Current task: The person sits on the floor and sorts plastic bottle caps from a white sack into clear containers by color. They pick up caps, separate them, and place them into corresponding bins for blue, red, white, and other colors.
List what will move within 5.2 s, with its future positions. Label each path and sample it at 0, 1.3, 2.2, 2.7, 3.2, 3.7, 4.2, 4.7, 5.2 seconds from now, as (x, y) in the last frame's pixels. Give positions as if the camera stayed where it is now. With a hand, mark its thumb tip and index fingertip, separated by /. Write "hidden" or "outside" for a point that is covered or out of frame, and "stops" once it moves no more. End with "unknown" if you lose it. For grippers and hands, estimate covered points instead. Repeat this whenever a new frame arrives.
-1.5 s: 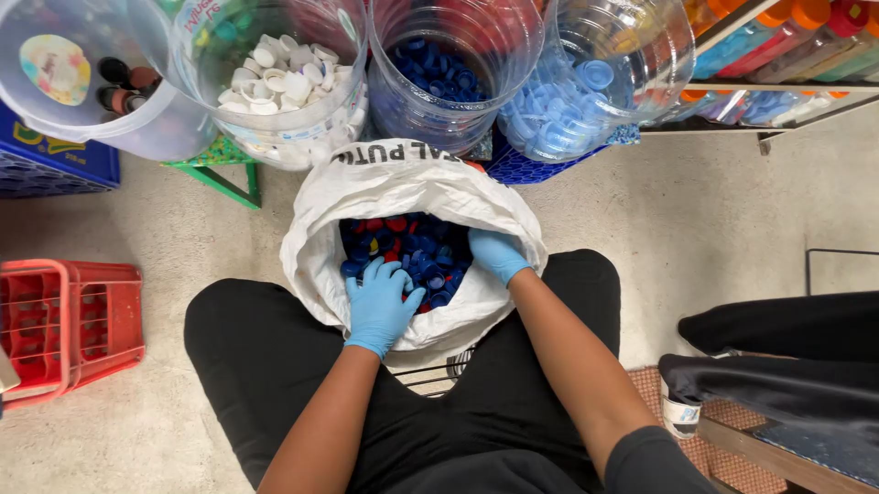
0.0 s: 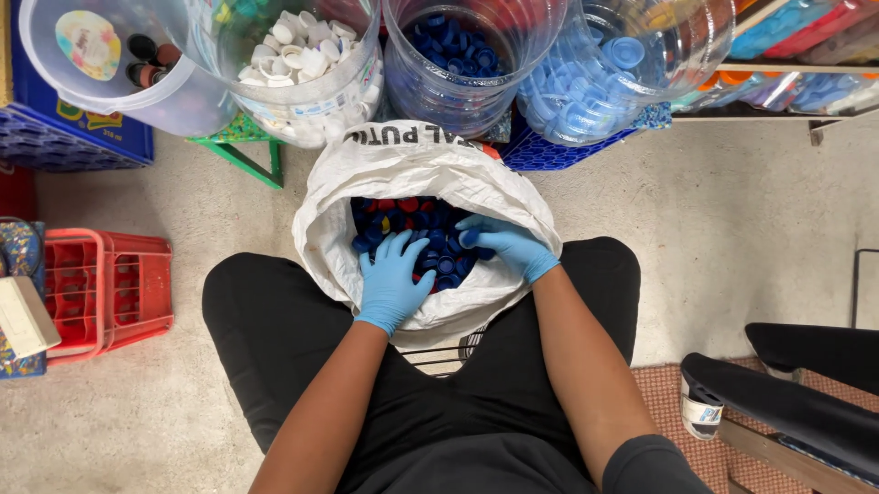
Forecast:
yellow bottle cap: (386, 224) (386, 224) (395, 233) (394, 237) (395, 214) (324, 93) outside hidden hidden
left hand: (431, 272)/(427, 241) (433, 272)/(430, 247) (396, 243)/(386, 235) (397, 238)/(391, 237) (392, 219)/(399, 210) (324, 92)/(315, 79) outside outside outside
right hand: (462, 244)/(457, 223) (453, 238)/(471, 232) (470, 211)/(484, 192) (461, 222)/(457, 219) (461, 218)/(456, 222) (455, 224)/(454, 229) (456, 231)/(451, 232) (451, 230)/(444, 227) (450, 226)/(451, 216)

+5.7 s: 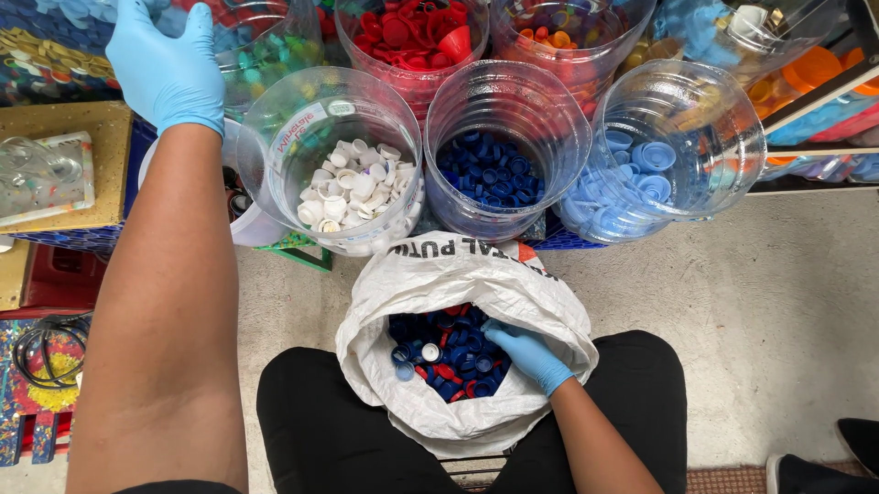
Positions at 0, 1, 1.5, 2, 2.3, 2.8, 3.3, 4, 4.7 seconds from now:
light blue bottle cap: (404, 370) (468, 360) (485, 356) (573, 285) (655, 219) outside hidden hidden hidden
left hand: (203, 6)/(163, 1) (464, 379)/(482, 342) (469, 374)/(470, 351) (467, 378)/(475, 353) (472, 377)/(477, 358) (470, 379)/(477, 358) (471, 378)/(478, 358) (455, 367)/(453, 341) (470, 375)/(466, 343)
right hand: (484, 330)/(486, 316) (471, 373)/(466, 352) (488, 382)/(466, 344) (542, 296)/(543, 260) (766, 89)/(779, 74) (858, 22)/outside (831, 34)/outside (477, 313)/(475, 301) (537, 265)/(536, 292)

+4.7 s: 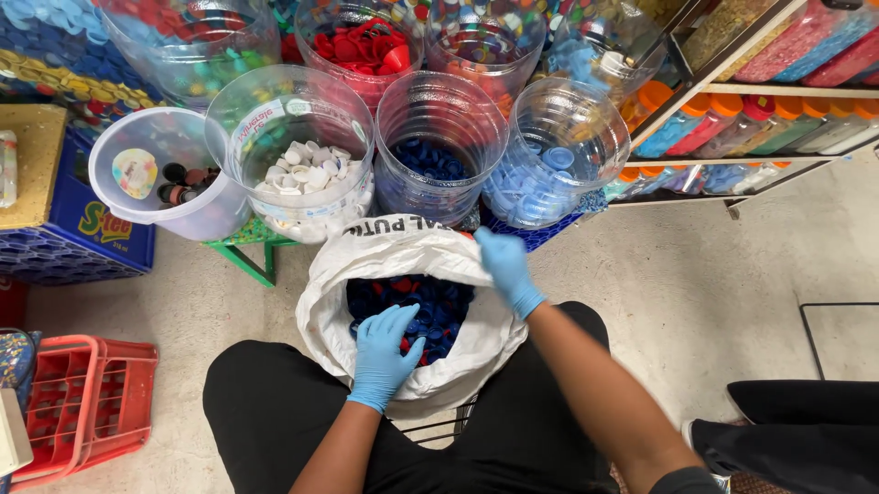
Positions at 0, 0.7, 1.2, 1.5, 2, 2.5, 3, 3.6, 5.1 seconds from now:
left hand: (423, 338)/(418, 306) (418, 336)/(416, 308) (419, 335)/(416, 307) (432, 358)/(415, 311) (429, 364)/(414, 308) (431, 357)/(418, 306) (428, 357)/(419, 329) (417, 340)/(413, 331) (421, 321)/(416, 296)
right hand: (474, 233)/(475, 256) (689, 6)/outside (679, 25)/outside (473, 214)/(456, 207) (419, 345)/(423, 302) (425, 335)/(425, 306) (430, 326)/(430, 308) (429, 325)/(427, 308) (430, 308)/(423, 297)

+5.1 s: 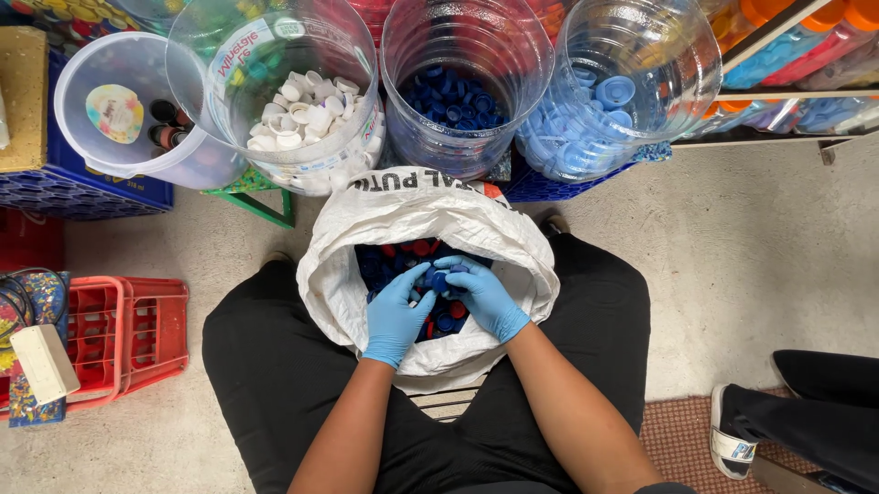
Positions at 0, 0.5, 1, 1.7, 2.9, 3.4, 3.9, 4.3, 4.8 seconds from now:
dark blue bottle cap: (439, 281) (439, 281) (428, 288) hidden outside outside hidden hidden hidden
left hand: (433, 291)/(429, 264) (431, 297)/(420, 271) (433, 295)/(429, 268) (438, 300)/(421, 264) (510, 9)/outside (501, 15)/outside (471, 69)/outside (446, 310)/(448, 267) (436, 316)/(431, 294)
right hand: (444, 277)/(436, 263) (446, 275)/(439, 261) (446, 268)/(438, 249) (429, 287)/(427, 269) (442, 288)/(431, 281) (438, 287)/(428, 280) (433, 295)/(426, 285) (427, 300)/(424, 284) (447, 278)/(440, 261)

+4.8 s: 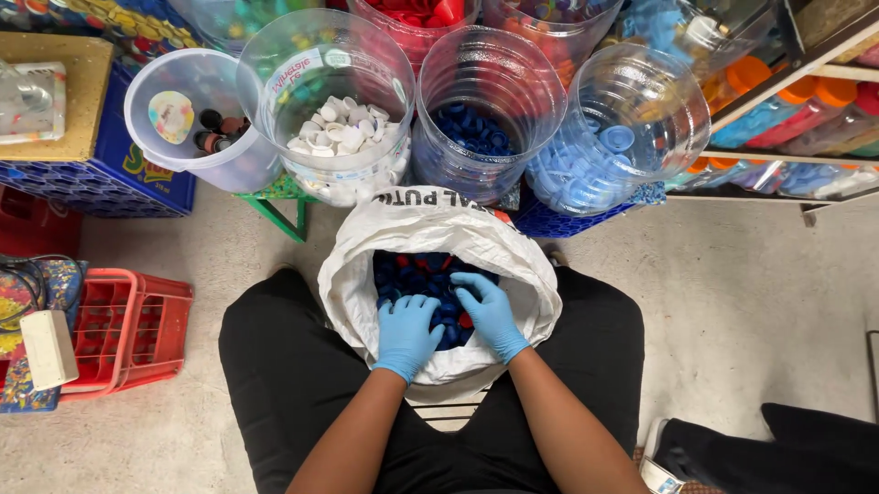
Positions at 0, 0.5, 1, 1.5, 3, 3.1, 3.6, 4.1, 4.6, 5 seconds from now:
dark blue bottle cap: hidden (460, 286) (584, 117) (602, 62) hidden hidden hidden hidden hidden hidden
dark blue bottle cap: hidden hidden hidden hidden hidden hidden (423, 299) (451, 226) (540, 9) hidden
left hand: (442, 327)/(439, 306) (442, 312)/(435, 308) (437, 305)/(433, 296) (431, 307)/(433, 296) (433, 313)/(436, 266) (434, 312)/(437, 271) (421, 298)/(427, 287) (460, 246)/(449, 208) (545, 37)/outside (542, 58)/outside
right hand: (457, 289)/(452, 273) (464, 279)/(457, 270) (582, 121)/(610, 99) (596, 66)/(611, 48) (436, 309)/(436, 283) (436, 309)/(436, 282) (441, 311)/(441, 286) (445, 305)/(444, 283) (441, 312)/(434, 294) (440, 313)/(432, 295)

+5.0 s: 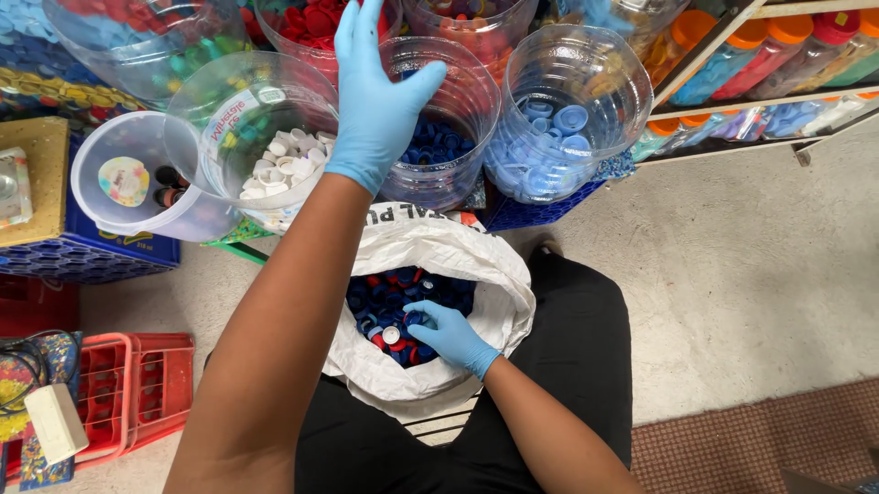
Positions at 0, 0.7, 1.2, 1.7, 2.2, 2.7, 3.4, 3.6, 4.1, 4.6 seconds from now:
dark blue bottle cap: hidden (407, 326) (415, 181) (425, 29) hidden hidden hidden hidden hidden hidden
left hand: (437, 67)/outside (414, 340)/(415, 309) (418, 189)/(420, 178) (411, 56)/(423, 15) (402, 73)/outside (426, 193)/(440, 163) (400, 333)/(401, 311) (389, 321)/(390, 301) (400, 319)/(404, 304) (401, 317)/(400, 304)
right hand: (411, 329)/(403, 312) (408, 315)/(407, 315) (422, 303)/(414, 298) (414, 326)/(409, 316) (414, 331)/(409, 319) (421, 336)/(409, 306) (418, 328)/(409, 313) (420, 327)/(409, 311) (404, 342)/(402, 321) (407, 334)/(401, 314)

